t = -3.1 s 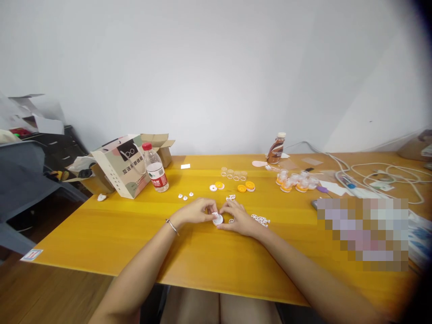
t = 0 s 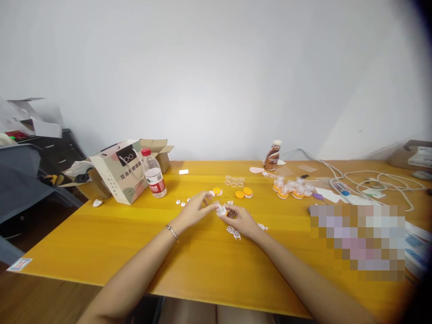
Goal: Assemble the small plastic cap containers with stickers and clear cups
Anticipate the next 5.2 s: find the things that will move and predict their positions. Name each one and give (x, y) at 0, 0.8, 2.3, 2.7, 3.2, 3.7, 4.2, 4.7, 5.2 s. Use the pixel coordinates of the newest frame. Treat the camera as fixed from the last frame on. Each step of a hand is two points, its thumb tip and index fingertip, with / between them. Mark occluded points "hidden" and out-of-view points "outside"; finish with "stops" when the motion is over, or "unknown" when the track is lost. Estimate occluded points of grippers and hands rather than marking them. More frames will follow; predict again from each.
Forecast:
round white cap assembly: (221, 212) (223, 218) hidden (280, 187) stops
small clear plastic cup: (217, 206) (222, 214) hidden (280, 182) stops
small white plastic disc: (178, 202) (178, 202) (178, 202) (180, 200) (179, 201) (196, 209) (215, 219) (215, 219) hidden
large white plastic disc: (211, 193) (211, 193) (211, 193) (211, 193) (211, 193) (211, 193) (212, 195) (213, 207) (213, 219)
left hand: (215, 205)/(218, 197) (224, 220)/(222, 217) (207, 198)/(207, 199) (181, 197)/(180, 198) (179, 201)/(179, 201) (213, 217)/(215, 219) (211, 204)/(213, 198) (213, 210)/(212, 205) (210, 213)/(211, 210)
right hand: (221, 215)/(218, 213) (223, 226)/(220, 223) unknown

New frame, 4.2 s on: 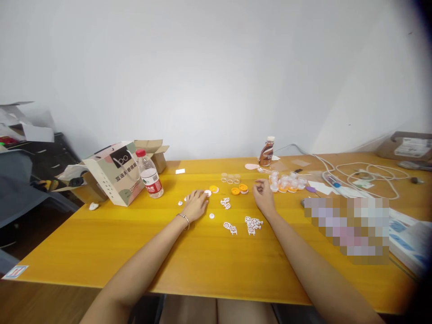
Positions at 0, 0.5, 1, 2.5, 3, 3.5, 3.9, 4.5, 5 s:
large white plastic disc: (208, 193) (209, 205) (210, 216) (215, 219) stops
left hand: (208, 201)/(209, 196) (209, 207)/(208, 202) (207, 210)/(207, 208) (209, 212)/(209, 213) (189, 212)/(189, 212) (203, 212)/(203, 213) (215, 217)/(215, 217) stops
right hand: (254, 185)/(256, 181) (254, 186)/(255, 182) (252, 186)/(254, 182) (220, 210)/(217, 207) (222, 209)/(219, 208) (217, 222)/(215, 216) (217, 222)/(215, 214) stops

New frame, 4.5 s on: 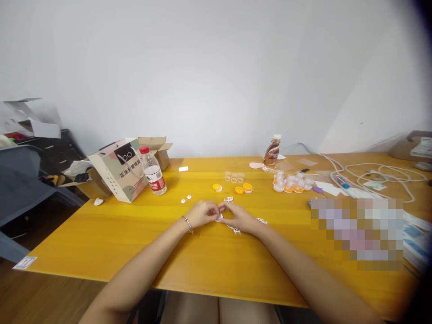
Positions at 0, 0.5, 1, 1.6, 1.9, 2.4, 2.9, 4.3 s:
large white plastic disc: (219, 218) (220, 217) (221, 206) stops
left hand: (219, 216)/(217, 216) (218, 217)/(218, 216) (219, 207)/(220, 206) (197, 208)/(198, 207) (200, 206)/(199, 206) (202, 205)/(202, 206) (219, 206)/(219, 206) (197, 203)/(198, 206)
right hand: (220, 220)/(218, 212) (220, 220)/(217, 211) (221, 208)/(220, 202) (224, 206)/(225, 199) stops

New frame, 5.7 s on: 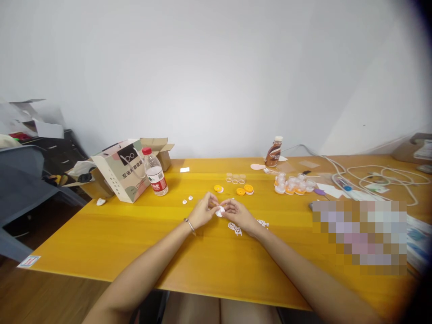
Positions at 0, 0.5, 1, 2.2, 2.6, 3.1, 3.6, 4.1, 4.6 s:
large white plastic disc: (220, 211) (221, 208) (238, 192) (244, 188) (226, 201) (223, 206) stops
orange plastic cap: (240, 191) (240, 191) hidden (232, 190) (223, 198) (223, 203) (223, 205) (223, 206) (220, 198)
left hand: (221, 207)/(217, 202) (218, 205)/(221, 204) (216, 196)/(218, 188) (229, 193)/(231, 192) (222, 203)/(224, 191) (223, 208)/(223, 199) (222, 209)/(222, 202) (220, 210)/(225, 201) (218, 201)/(219, 196)
right hand: (220, 213)/(222, 206) (224, 210)/(223, 202) (239, 195)/(241, 188) (242, 192)/(246, 185) (225, 205)/(227, 198) (223, 211)/(225, 199) (222, 211)/(223, 204) (221, 213)/(224, 205) (221, 210)/(224, 202)

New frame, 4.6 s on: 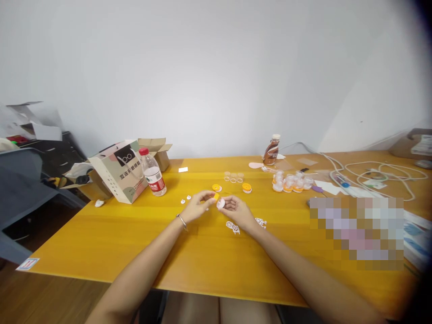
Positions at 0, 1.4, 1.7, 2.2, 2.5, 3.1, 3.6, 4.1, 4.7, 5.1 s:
orange plastic cap: (217, 197) (219, 200) (219, 202) (220, 202) (217, 199) (215, 196) (210, 222) (212, 203) (214, 199) (217, 204)
left hand: (216, 200)/(217, 195) (218, 204)/(222, 197) (215, 206)/(223, 197) (216, 206)/(223, 197) (215, 204)/(220, 195) (213, 201)/(216, 191) (207, 230)/(215, 221) (211, 209)/(215, 200) (213, 203)/(215, 195) (216, 209)/(221, 200)

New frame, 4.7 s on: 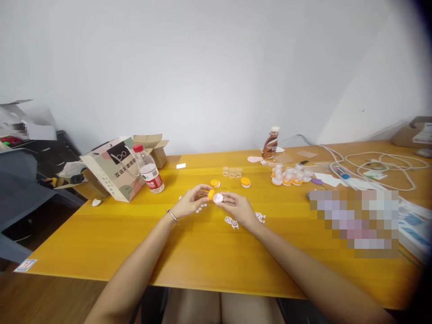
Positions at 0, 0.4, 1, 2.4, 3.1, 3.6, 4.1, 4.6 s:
orange plastic cap: (211, 194) (215, 200) (216, 200) hidden (212, 214) stops
white openwork plastic frame: (228, 220) (228, 220) (228, 220) (228, 220) (218, 200) (219, 200) (222, 207) (222, 207)
white openwork plastic frame: hidden hidden hidden (238, 206) (232, 197) (225, 201) (224, 208) (224, 208)
left hand: (210, 199)/(213, 190) (213, 205)/(218, 195) (216, 205)/(218, 197) (227, 220)/(228, 220) (219, 202)/(220, 198) (219, 204)/(222, 197) (220, 208)/(225, 202) (220, 208)/(224, 203)
right hand: (218, 204)/(217, 195) (218, 206)/(215, 196) (220, 206)/(215, 196) (236, 208)/(239, 208) (227, 198)/(225, 195) (226, 199)/(225, 199) (224, 205)/(219, 198) (225, 203)/(224, 198)

